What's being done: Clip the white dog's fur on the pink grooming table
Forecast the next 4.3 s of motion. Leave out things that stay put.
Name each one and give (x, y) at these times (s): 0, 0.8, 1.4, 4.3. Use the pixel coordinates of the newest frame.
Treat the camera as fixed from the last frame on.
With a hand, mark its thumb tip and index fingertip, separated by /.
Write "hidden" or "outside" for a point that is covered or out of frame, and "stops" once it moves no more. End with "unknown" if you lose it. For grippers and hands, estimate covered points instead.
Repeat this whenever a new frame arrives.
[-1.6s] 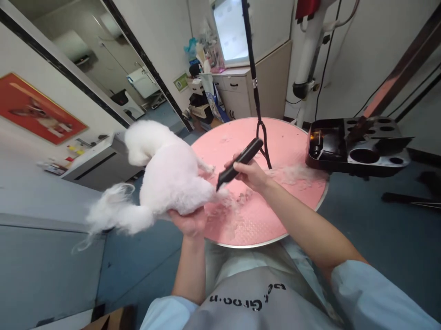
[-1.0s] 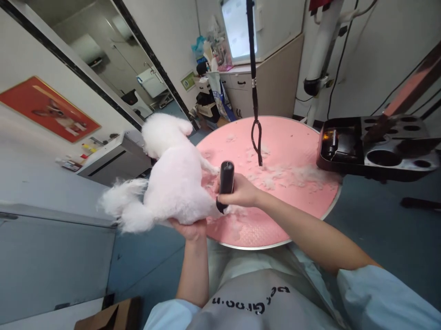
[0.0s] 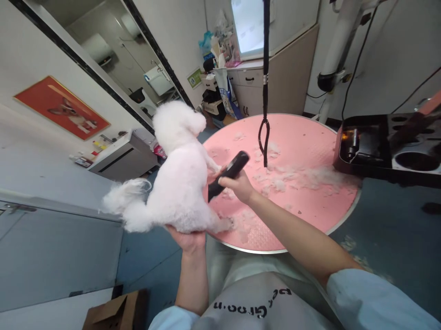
black electric hair clipper: (228, 175) (226, 177) (214, 173) (281, 160)
small fluffy white dog: (179, 178) (180, 179) (179, 179) (209, 158)
left hand: (164, 213)/(169, 190) (164, 219)/(172, 198) (166, 216)/(175, 192) (197, 176)/(213, 180)
right hand: (217, 181)/(220, 174) (216, 179)/(219, 175) (213, 178)/(209, 169) (295, 126)/(278, 148)

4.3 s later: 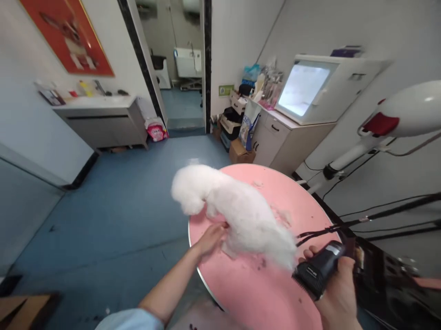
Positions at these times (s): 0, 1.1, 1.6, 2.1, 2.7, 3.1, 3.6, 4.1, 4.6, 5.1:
black electric hair clipper: (320, 269) (218, 206) (210, 208) (204, 198) (198, 185) (195, 178) (199, 166) (205, 165) (203, 170) (188, 175)
small fluffy white dog: (238, 209) (210, 192) (218, 177) (223, 176) (218, 170) (217, 164) (224, 166) (224, 172) (224, 172) (220, 175)
left hand: (225, 228)/(230, 230) (193, 178)/(199, 184) (200, 174)/(200, 175) (208, 167)/(215, 168) (216, 165)/(213, 170) (220, 164)/(217, 169) (216, 166)/(215, 174) (211, 170)/(212, 182) (207, 171)/(207, 180) (207, 172)/(207, 185)
right hand: (347, 253)/(316, 250) (201, 207)/(208, 199) (202, 206)/(209, 203) unknown

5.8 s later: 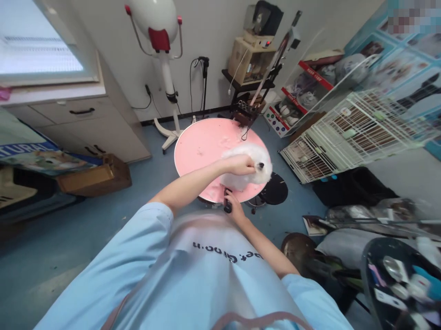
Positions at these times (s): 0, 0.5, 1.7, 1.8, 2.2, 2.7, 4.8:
black electric hair clipper: (228, 201) (225, 200) (228, 200) (232, 201) (231, 200) (230, 197) (247, 182)
small fluffy white dog: (243, 170) (249, 170) (247, 170) (247, 168) (246, 168) (243, 166) (224, 179)
left hand: (252, 170)/(246, 175) (249, 169)/(240, 171) (230, 168)/(221, 171) (229, 169)/(220, 172) (228, 170)/(218, 174) (225, 170)/(216, 174) (239, 180)/(240, 180)
right hand: (226, 206)/(223, 199) (221, 206)/(219, 198) (227, 202)/(224, 198) (229, 204)/(226, 201) (230, 202)/(227, 199) (229, 200)/(227, 194) (244, 185)/(244, 181)

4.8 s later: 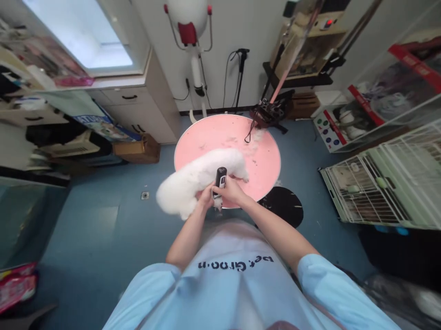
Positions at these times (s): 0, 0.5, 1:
black electric hair clipper: (219, 186) (220, 190) (204, 202)
small fluffy white dog: (202, 176) (195, 171) (195, 168)
left hand: (218, 182)/(221, 182) (210, 175)/(213, 176) (210, 186)/(210, 193)
right hand: (213, 188)/(217, 184) (211, 193)/(213, 191) (204, 205)/(205, 200)

